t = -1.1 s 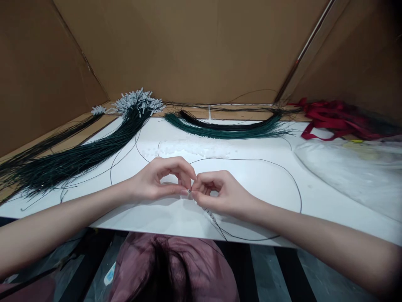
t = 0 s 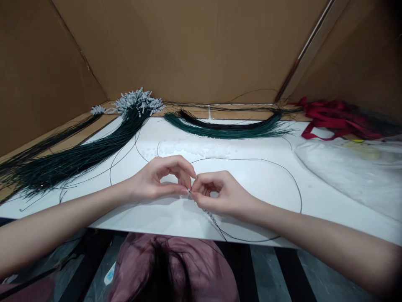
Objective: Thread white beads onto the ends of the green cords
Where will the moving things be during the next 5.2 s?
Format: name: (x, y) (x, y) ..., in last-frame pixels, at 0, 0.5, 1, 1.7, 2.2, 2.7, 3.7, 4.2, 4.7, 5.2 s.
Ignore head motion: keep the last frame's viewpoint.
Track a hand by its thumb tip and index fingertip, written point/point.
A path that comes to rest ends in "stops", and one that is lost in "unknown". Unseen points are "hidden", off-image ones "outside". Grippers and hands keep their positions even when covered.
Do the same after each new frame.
left hand: (187, 193)/(192, 179) (188, 194)/(195, 181) (186, 191)/(192, 177) (189, 192)/(195, 180) (187, 185)/(193, 177) (189, 189)/(195, 181) (191, 191)/(195, 185) (191, 193)/(193, 189) (190, 190)/(191, 184) (190, 182)/(193, 181)

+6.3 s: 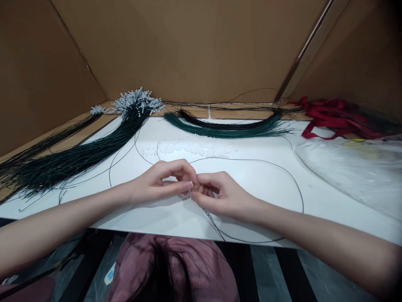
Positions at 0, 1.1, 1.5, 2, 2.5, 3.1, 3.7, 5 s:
left hand: (191, 186)/(194, 185) (192, 185)/(193, 186) (192, 186)/(194, 186) (192, 184)/(194, 185) (192, 184)/(194, 185) (192, 185)/(194, 186) (191, 187)/(193, 187) (186, 179)/(192, 176)

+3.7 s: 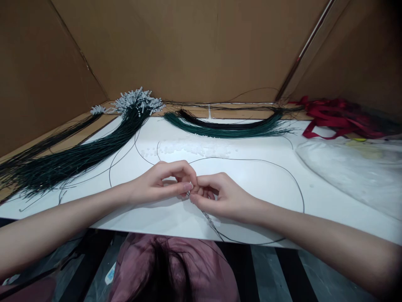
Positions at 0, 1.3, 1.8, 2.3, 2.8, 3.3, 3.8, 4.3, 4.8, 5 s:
dark cord with white beads: (203, 212) (203, 208) (203, 208) (202, 207) (202, 207) (200, 204) stops
left hand: (191, 187)/(193, 187) (186, 179)/(192, 176) (186, 188)/(191, 179) (188, 191)/(187, 186) (188, 186)/(186, 187) (186, 181)/(184, 186) stops
right hand: (195, 200)/(195, 203) (195, 198)/(195, 200) (194, 197)/(196, 199) (194, 197)/(195, 199) (193, 197)/(196, 198) (191, 191)/(196, 199) (191, 195)/(192, 200) (198, 201)/(195, 204) (202, 203)/(194, 202) (200, 200)/(195, 203)

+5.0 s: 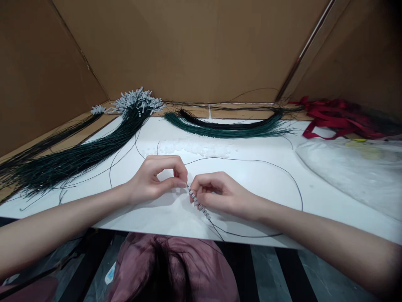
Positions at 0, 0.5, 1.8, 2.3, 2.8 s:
left hand: (186, 182)/(183, 184) (187, 178)/(192, 173) (191, 175)/(195, 175) (195, 182)/(196, 183) (195, 180)/(191, 182)
right hand: (200, 200)/(195, 202) (191, 196)/(194, 202) (188, 192)/(189, 198) (188, 192)/(190, 197) (185, 200)/(193, 195)

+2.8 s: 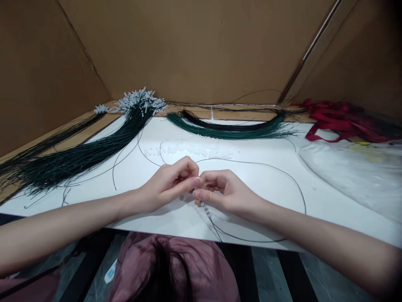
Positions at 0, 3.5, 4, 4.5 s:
dark cord with white beads: (205, 207) (198, 200) stops
right hand: (189, 201)/(196, 196) (191, 203)/(199, 180) stops

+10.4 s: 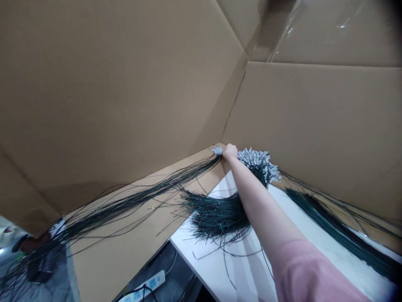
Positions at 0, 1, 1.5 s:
right hand: (222, 151)/(226, 150) (273, 139)/(274, 141) outside

